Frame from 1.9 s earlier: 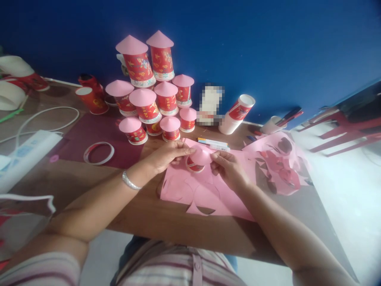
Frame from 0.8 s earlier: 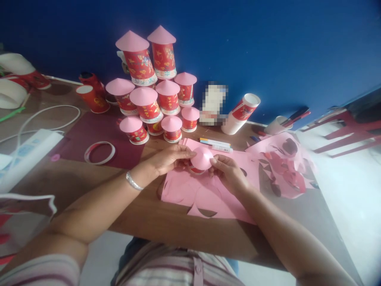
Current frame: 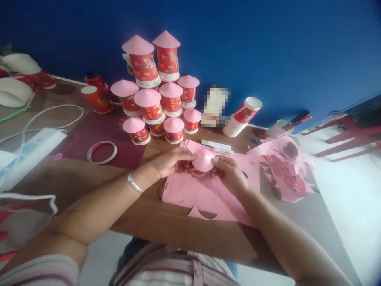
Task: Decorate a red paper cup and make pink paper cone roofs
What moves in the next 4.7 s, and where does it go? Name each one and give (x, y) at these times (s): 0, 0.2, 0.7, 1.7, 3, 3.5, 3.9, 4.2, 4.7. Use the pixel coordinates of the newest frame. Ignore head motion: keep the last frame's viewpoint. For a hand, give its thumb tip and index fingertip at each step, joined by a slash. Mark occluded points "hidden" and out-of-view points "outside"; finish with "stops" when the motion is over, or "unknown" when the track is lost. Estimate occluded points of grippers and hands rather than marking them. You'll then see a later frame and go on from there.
left hand: (199, 155)/(190, 159) (201, 148)/(193, 156) (203, 151)/(194, 154) (203, 144)/(195, 151) (210, 149)/(203, 152) (198, 142)/(198, 143) (199, 169)/(204, 150) (197, 156)/(194, 147) (198, 153)/(189, 159)

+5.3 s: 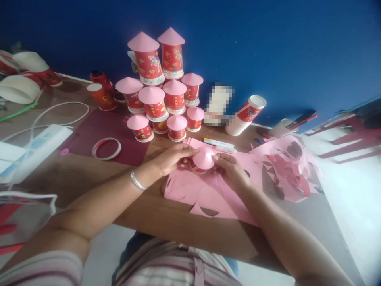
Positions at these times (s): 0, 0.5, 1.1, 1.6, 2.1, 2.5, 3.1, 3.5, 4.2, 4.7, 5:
left hand: (201, 151)/(192, 155) (201, 163)/(205, 143) (202, 164)/(206, 146) (201, 161)/(204, 148) (200, 150)/(193, 156) (199, 148)/(190, 156) (200, 151)/(189, 157) (196, 147)/(195, 145) (202, 165)/(210, 141) stops
right hand: (213, 155)/(214, 165) (209, 164)/(211, 146) (212, 162)/(215, 142) (211, 162)/(210, 147) (215, 153)/(212, 145) (214, 157)/(216, 141) (205, 162)/(204, 148) (202, 169)/(216, 138) (201, 169)/(214, 138) (202, 165)/(205, 143) (210, 162)/(210, 143)

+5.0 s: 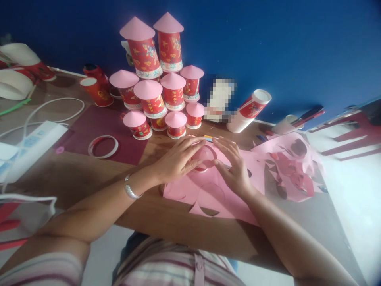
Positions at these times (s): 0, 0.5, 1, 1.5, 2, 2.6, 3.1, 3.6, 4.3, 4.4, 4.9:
left hand: (202, 163)/(212, 142) (202, 161)/(212, 144) (202, 162)/(211, 142) (198, 142)/(196, 144) (200, 145)/(193, 154) (199, 144)/(194, 153) (206, 179)/(207, 138) (205, 164)/(207, 135) (209, 167)/(212, 143) (209, 167)/(213, 143) (204, 168)/(204, 135)
right hand: (211, 161)/(210, 141) (206, 163)/(209, 140) (207, 163)/(206, 143) (205, 161)/(204, 142) (204, 162)/(203, 142) (204, 163)/(206, 140) (197, 175)/(211, 142) (205, 167)/(213, 139) (210, 162)/(209, 140) (208, 162)/(206, 141) (206, 163)/(208, 138)

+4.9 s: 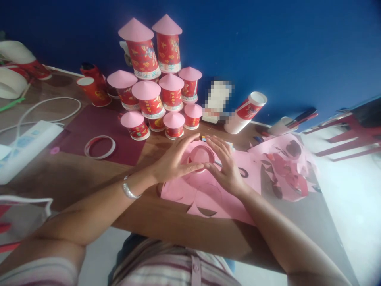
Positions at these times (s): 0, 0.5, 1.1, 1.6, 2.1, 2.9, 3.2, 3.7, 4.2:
red paper cup with pink cone roof: (201, 158) (198, 157) (195, 154) (194, 154) (191, 149) (195, 154) stops
left hand: (202, 168)/(202, 136) (202, 170)/(200, 151) (198, 167)/(194, 148) (199, 165)/(194, 145) (199, 161)/(193, 143) (201, 167)/(198, 145) (201, 167)/(198, 145) (200, 166)/(199, 145) (200, 167)/(196, 147)
right hand: (203, 164)/(205, 139) (221, 145)/(219, 127) (223, 126)/(216, 115) (221, 126)/(215, 114) (221, 132)/(219, 124) (192, 161)/(198, 127) (191, 162)/(198, 127) (189, 161)/(194, 127) (211, 149)/(216, 128)

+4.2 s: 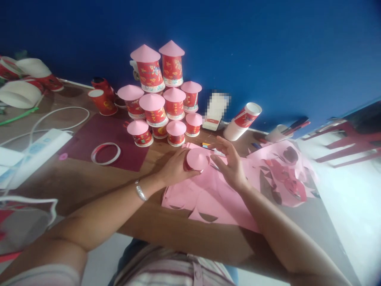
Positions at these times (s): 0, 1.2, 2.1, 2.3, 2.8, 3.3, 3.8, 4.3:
left hand: (201, 172)/(197, 153) (202, 169)/(198, 149) (202, 178)/(200, 147) (202, 172)/(201, 148) (200, 167)/(201, 151) (198, 154)/(190, 163) (196, 152)/(191, 160) (188, 146)/(186, 150)
right hand: (211, 155)/(216, 135) (197, 169)/(199, 152) (217, 160)/(213, 149) (207, 165)/(205, 149) (202, 169)/(202, 150) (196, 169)/(207, 140) (196, 168)/(206, 141) (196, 169)/(205, 142)

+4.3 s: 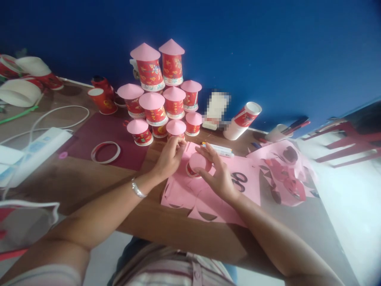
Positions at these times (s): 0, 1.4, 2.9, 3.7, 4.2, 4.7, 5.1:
red paper cup with pink cone roof: (199, 165) (199, 164) (201, 162) (204, 160) (206, 157) (211, 125) (199, 103)
left hand: (187, 145)/(185, 149) (193, 154)/(199, 147) (205, 175)/(200, 159) (203, 174)/(200, 154) (202, 172)/(200, 150) (195, 165)/(195, 163) (194, 167)/(195, 169)
right hand: (195, 168)/(205, 141) (200, 169)/(212, 142) (212, 172)/(206, 156) (202, 172)/(204, 150) (200, 170)/(206, 149) (199, 138)/(210, 128) (191, 118)/(202, 103)

